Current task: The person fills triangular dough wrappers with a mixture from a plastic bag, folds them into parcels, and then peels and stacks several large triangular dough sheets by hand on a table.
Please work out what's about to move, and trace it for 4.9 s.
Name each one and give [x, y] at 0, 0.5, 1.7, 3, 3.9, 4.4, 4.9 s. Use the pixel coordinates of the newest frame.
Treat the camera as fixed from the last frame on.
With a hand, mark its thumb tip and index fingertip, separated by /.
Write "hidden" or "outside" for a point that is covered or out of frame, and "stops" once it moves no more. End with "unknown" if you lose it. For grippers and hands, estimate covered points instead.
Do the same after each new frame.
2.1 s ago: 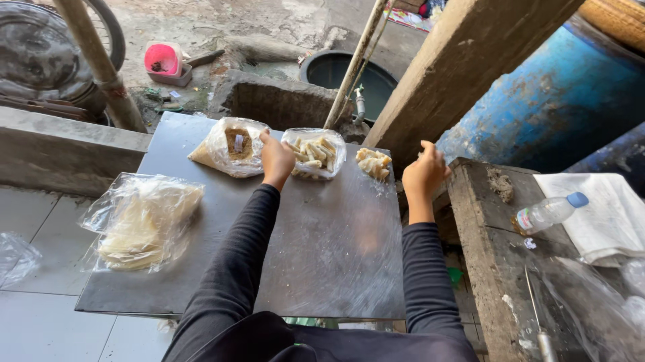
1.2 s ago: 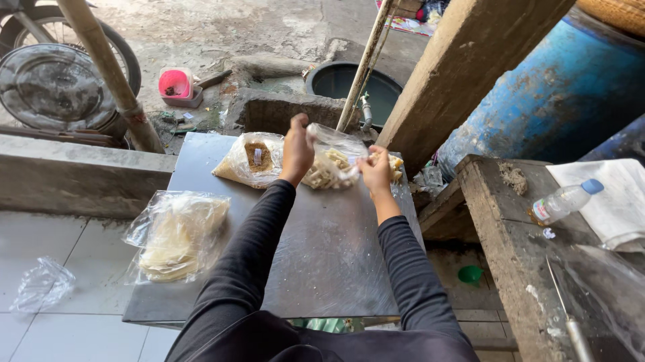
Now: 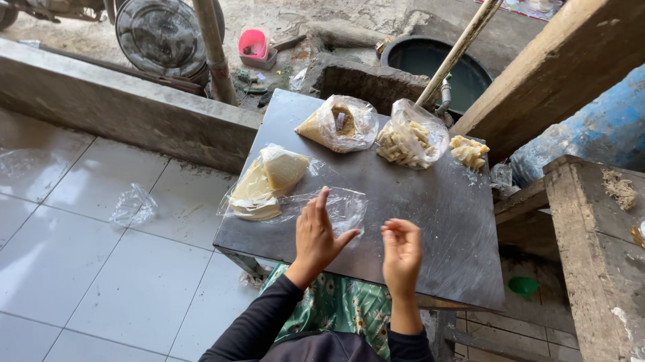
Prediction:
thick stack of triangular wrappers: hidden hidden hidden [278, 191] [422, 265] [340, 231] [300, 194]
left hand: [352, 226]/[321, 189] [343, 247]/[340, 229] [235, 197]/[218, 179] [231, 198]/[227, 182] [353, 224]/[362, 204] [271, 211]/[236, 189] [269, 207]/[234, 185]
right hand: [385, 230]/[388, 220] [334, 227]/[335, 212] [285, 208]/[268, 201] [268, 198]/[261, 190] [440, 266]/[433, 255] [364, 222]/[347, 206] [303, 187]/[294, 179]

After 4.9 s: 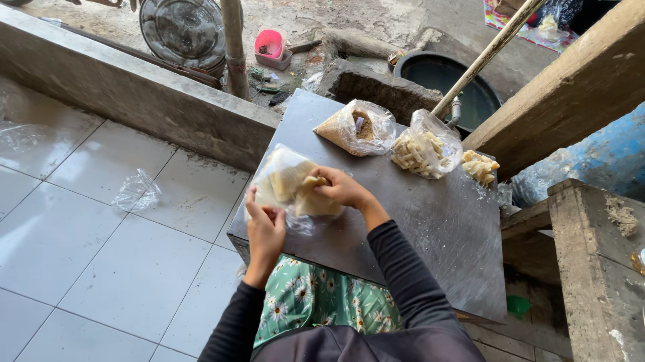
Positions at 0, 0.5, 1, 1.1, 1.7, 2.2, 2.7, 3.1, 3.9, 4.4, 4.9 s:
thin stack of triangular wrappers: hidden hidden hidden hidden hidden hidden [350, 188] [386, 192] [376, 184] [367, 174] [372, 180]
single triangular dough wrapper: hidden hidden hidden hidden hidden hidden hidden hidden [440, 196] [403, 201] [402, 200]
left hand: [283, 208]/[251, 183] [292, 218]/[285, 187] [296, 210]/[280, 184] [290, 208]/[277, 181] [288, 209]/[274, 185] [289, 210]/[267, 184] [350, 228]/[328, 186] [383, 188]/[391, 178] [373, 182]/[378, 170] [364, 172]/[368, 159] [370, 176]/[375, 162]
right hand: [316, 191]/[308, 182] [325, 186]/[327, 176] [307, 200]/[308, 188] [299, 213]/[301, 190] [307, 190]/[306, 188] [298, 206]/[297, 196] [364, 173]/[366, 165] [386, 206]/[396, 183] [459, 191]/[467, 185] [402, 214]/[397, 208] [397, 215]/[395, 206]

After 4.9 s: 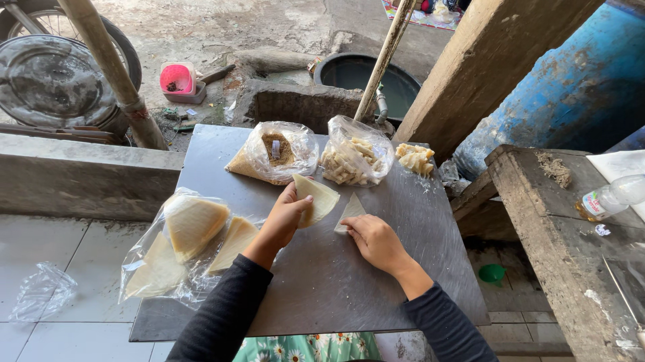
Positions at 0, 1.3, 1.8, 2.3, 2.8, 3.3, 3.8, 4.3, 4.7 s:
thin stack of triangular wrappers: [315, 199] [334, 227] [337, 229] [318, 204] [320, 204] [321, 204] [323, 211] [334, 219] [336, 224]
left hand: [311, 196]/[314, 179] [317, 195]/[344, 210] [341, 227]/[339, 211] [318, 204]/[316, 187] [321, 205]/[319, 189] [322, 206]/[320, 189] [315, 191]/[324, 195] [318, 194]/[346, 213] [337, 212]/[344, 212]
right hand: [350, 231]/[345, 223] [345, 240]/[340, 224] [354, 220]/[360, 201] [361, 223]/[355, 217] [357, 228]/[351, 223] [355, 232]/[351, 227] [344, 232]/[351, 218] [340, 241]/[340, 237] [354, 222]/[352, 220]

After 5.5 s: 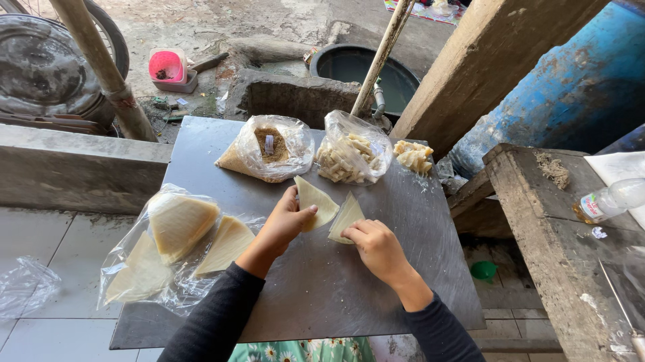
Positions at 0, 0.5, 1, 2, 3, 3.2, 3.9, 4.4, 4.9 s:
thin stack of triangular wrappers: [314, 204] [316, 204] [330, 221] [333, 223] [331, 215] [316, 197] [318, 197] [319, 199] [335, 212]
single triangular dough wrapper: hidden hidden hidden hidden [364, 208] [360, 213] [348, 219] stops
left hand: [315, 206]/[311, 188] [317, 207]/[314, 189] [314, 196]/[331, 204] [319, 197]/[341, 214] [329, 225]/[325, 198] [314, 199]/[307, 180] [316, 199]/[309, 179] [318, 199]/[312, 181] [327, 219]/[332, 198]
right hand: [353, 238]/[346, 235] [351, 242]/[343, 239] [340, 244]/[339, 230] [342, 243]/[338, 239] [380, 205]/[379, 200] [367, 214]/[366, 208] [349, 244]/[348, 239] [349, 246]/[348, 241] [348, 234]/[343, 224]

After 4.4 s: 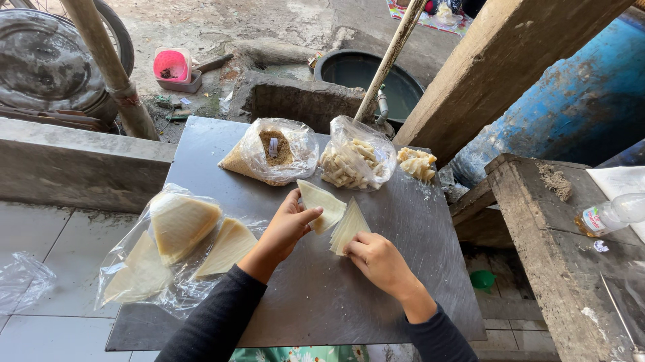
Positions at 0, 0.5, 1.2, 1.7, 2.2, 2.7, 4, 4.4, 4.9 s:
thin stack of triangular wrappers: [321, 206] [336, 221] [336, 221] [338, 217] [318, 199] [317, 196] [335, 218] [323, 205] [326, 207]
single triangular dough wrapper: hidden hidden [348, 236] [350, 237] [396, 214] [351, 230] [356, 250] hidden hidden
single triangular dough wrapper: hidden hidden hidden hidden hidden hidden [371, 223] [354, 245] [354, 246]
left hand: [319, 207]/[313, 188] [328, 227]/[334, 206] [341, 235]/[334, 207] [341, 232]/[337, 205] [322, 210]/[310, 185] [319, 206]/[308, 180] [327, 221]/[332, 203] [316, 209]/[316, 190] [319, 211]/[320, 194]
right hand: [349, 256]/[348, 250] [350, 245]/[345, 235] [358, 245]/[357, 244] [367, 240]/[363, 238] [399, 208]/[398, 208] [352, 254]/[349, 255] [381, 223]/[378, 218] [366, 263]/[359, 258] [358, 276]/[352, 270]

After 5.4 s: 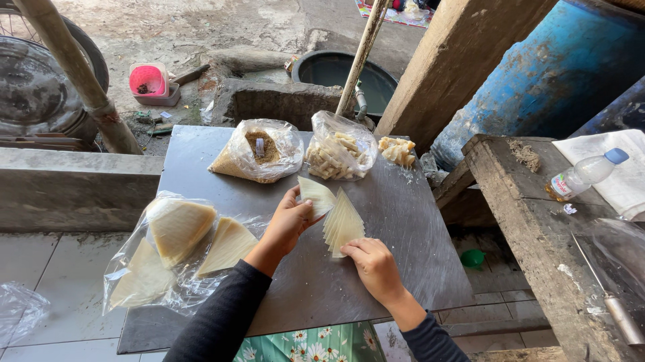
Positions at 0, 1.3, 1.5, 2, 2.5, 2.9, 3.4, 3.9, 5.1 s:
thin stack of triangular wrappers: [316, 197] [318, 198] [318, 197] [320, 199] [321, 200] [322, 200] [342, 220] [325, 203] [322, 199]
single triangular dough wrapper: hidden [355, 233] [347, 232] [347, 232] [349, 233] [349, 234] [350, 245] [350, 245] hidden
single triangular dough wrapper: hidden hidden hidden hidden hidden hidden hidden [383, 210] [351, 245]
left hand: [311, 201]/[309, 185] [307, 199]/[316, 188] [306, 196]/[316, 186] [308, 197]/[318, 187] [310, 198]/[320, 188] [311, 199]/[320, 189] [329, 217]/[342, 210] [314, 201]/[325, 193] [311, 198]/[321, 188]
right hand: [352, 254]/[346, 249] [369, 235]/[364, 229] [358, 254]/[352, 247] [357, 261]/[351, 252] [355, 262]/[350, 254] [352, 264]/[350, 254] [353, 240]/[355, 231] [385, 211]/[381, 206] [365, 265]/[356, 262]

